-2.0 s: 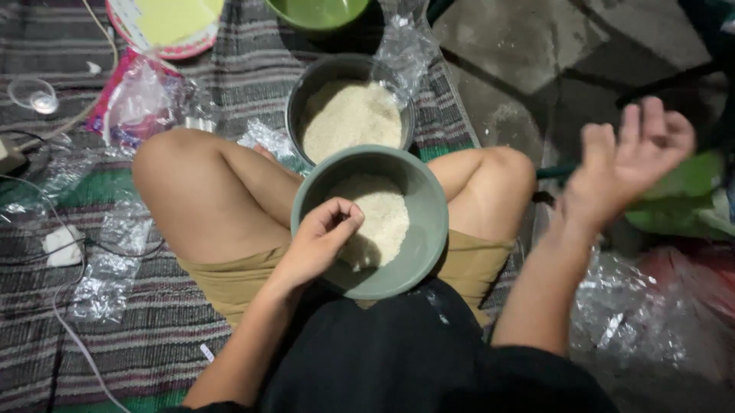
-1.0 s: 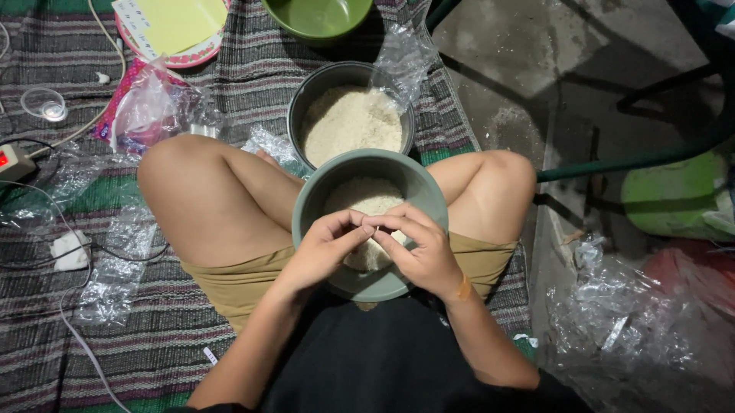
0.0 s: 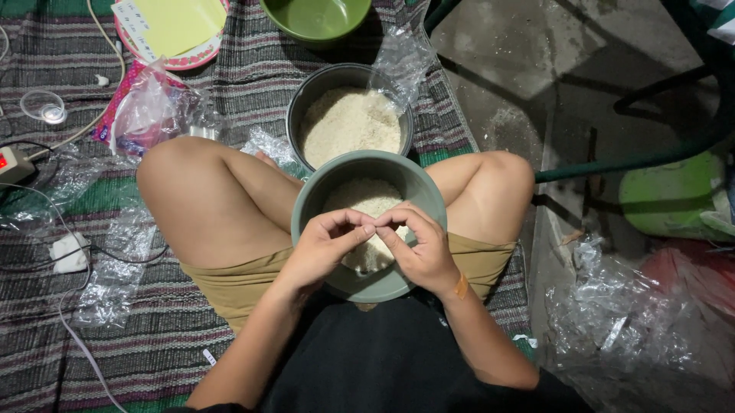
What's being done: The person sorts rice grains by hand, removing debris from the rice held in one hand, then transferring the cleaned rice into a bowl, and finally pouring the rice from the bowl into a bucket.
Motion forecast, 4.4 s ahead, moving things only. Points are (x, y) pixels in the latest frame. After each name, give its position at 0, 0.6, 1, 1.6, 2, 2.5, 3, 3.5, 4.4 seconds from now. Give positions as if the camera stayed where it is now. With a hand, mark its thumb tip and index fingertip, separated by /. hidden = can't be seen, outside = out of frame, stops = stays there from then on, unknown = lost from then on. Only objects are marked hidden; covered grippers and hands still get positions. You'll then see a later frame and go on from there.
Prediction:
left hand: (374, 231)/(376, 226) (373, 236)/(375, 231) (372, 243)/(372, 241) (371, 236)/(375, 237) (370, 239)/(372, 239) (372, 225)/(376, 231) (373, 234)/(377, 235) (376, 237)/(376, 238) (309, 203)/(303, 193)
right hand: (377, 225)/(376, 223) (376, 229)/(376, 225) (378, 235)/(376, 232) (377, 234)/(377, 230) (375, 237)/(378, 233) (380, 230)/(381, 226) (381, 230)/(383, 227) (381, 230)/(382, 227) (423, 205)/(419, 204)

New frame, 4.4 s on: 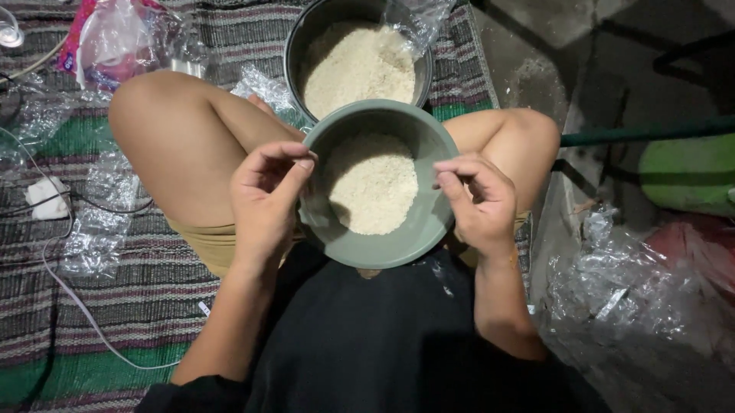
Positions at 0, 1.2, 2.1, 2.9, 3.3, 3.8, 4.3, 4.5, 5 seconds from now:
gray-green plastic bowl of rice: (377, 184) (377, 184) (375, 181) (366, 208) stops
left hand: (312, 162)/(305, 150) (298, 153)/(280, 161) (306, 165)/(300, 123) (290, 21)/(284, 26) (293, 30)/(290, 34) (293, 32)/(292, 32) (292, 27)/(290, 25) (299, 30)/(297, 28) (307, 35)/(305, 31)
right hand: (441, 172)/(437, 170) (402, 181)/(385, 154) (436, 163)/(450, 133) (395, 52)/(381, 46) (378, 76)/(353, 57) (341, 46)/(326, 33) (374, 38)/(356, 19) (385, 56)/(369, 42) (404, 50)/(402, 32)

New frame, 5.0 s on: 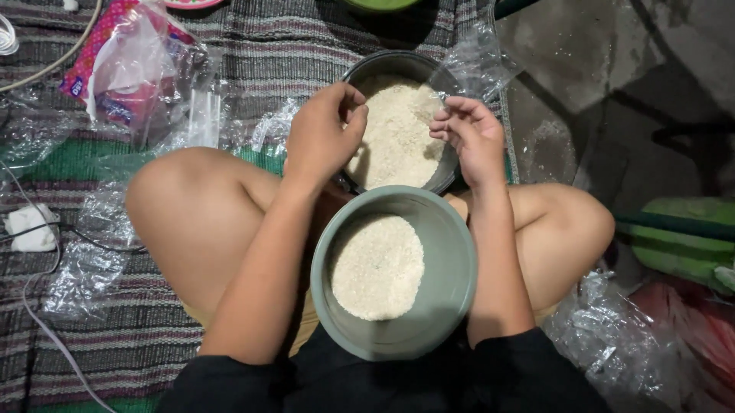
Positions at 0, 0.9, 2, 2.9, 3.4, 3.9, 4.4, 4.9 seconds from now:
gray-green plastic bowl of rice: (394, 273) (398, 276) (380, 311) (405, 298) stops
left hand: (364, 114)/(361, 108) (376, 221)/(382, 209) (319, 286)/(320, 273) (347, 189)/(344, 197) (375, 192)/(375, 184) (373, 214)/(378, 217) (376, 214)/(381, 216) (376, 217)/(383, 214)
right hand: (452, 120)/(451, 101) (448, 119)/(434, 118) (476, 228)/(477, 229) (507, 227)/(501, 219) (440, 157)/(425, 151) (427, 144)/(410, 137) (406, 156)/(394, 127) (417, 114)/(409, 97)

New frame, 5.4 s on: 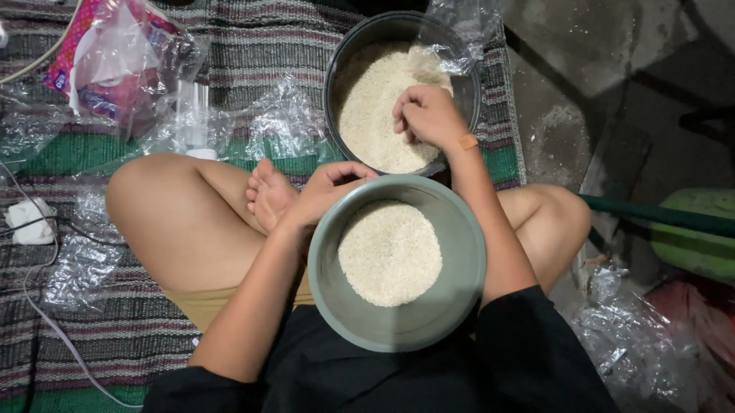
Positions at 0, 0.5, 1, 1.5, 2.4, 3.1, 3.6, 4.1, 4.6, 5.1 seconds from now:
right hand: (410, 110)/(396, 118) (428, 98)/(409, 96) (430, 90)/(416, 71) (420, 107)/(403, 91) (411, 104)/(393, 85) (418, 93)/(402, 72) (400, 115)/(379, 90) (407, 100)/(395, 62) (400, 131)/(369, 106) (440, 81)/(449, 55)

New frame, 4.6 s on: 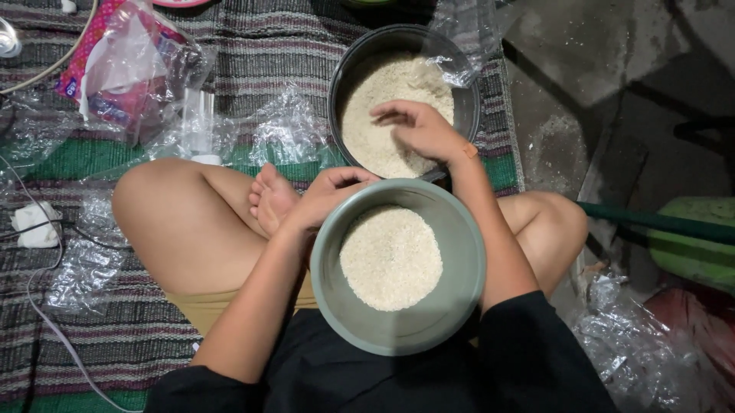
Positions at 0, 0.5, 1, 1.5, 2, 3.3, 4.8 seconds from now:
clear plastic bag: (462, 46) (458, 47) (455, 44) (455, 47) (446, 55) (430, 93) (386, 85)
left hand: (374, 186)/(380, 184) (372, 185)/(379, 185) (369, 189)/(376, 187) (365, 191)/(373, 184) (353, 150)/(360, 130) (418, 117)/(440, 100) (342, 82)/(347, 67)
right hand: (403, 138)/(373, 114) (443, 89)/(451, 64) (458, 84)/(447, 73) (450, 80)/(453, 77) (443, 84)/(442, 83) (434, 110)/(435, 84) (427, 125)/(431, 109)

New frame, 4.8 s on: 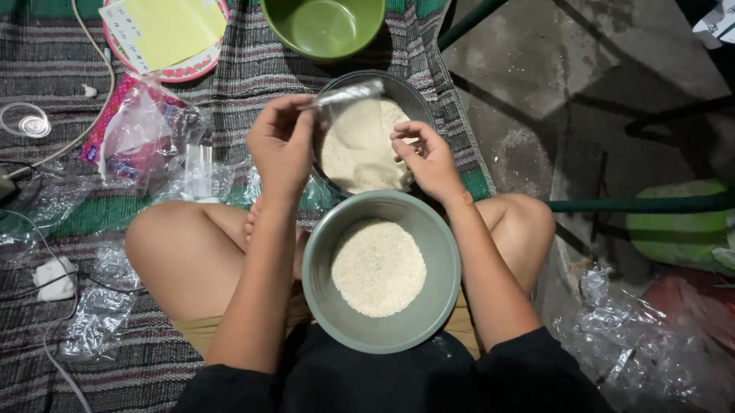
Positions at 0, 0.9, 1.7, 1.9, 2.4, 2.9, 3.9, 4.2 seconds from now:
clear plastic bag: (347, 109) (279, 113) (288, 104) stops
left hand: (309, 111)/(311, 97) (251, 151)/(245, 149) (264, 139)/(228, 132) (263, 138)/(243, 127) (277, 144)/(276, 136) (190, 250)/(133, 223) (187, 197)/(153, 201) (162, 154)/(169, 167)
right hand: (393, 143)/(395, 129) (427, 146)/(427, 140) (409, 141)/(394, 134) (389, 153)/(382, 138) (383, 145)/(380, 140) (381, 144)/(376, 135) (381, 148)/(376, 143) (376, 150)/(375, 143)

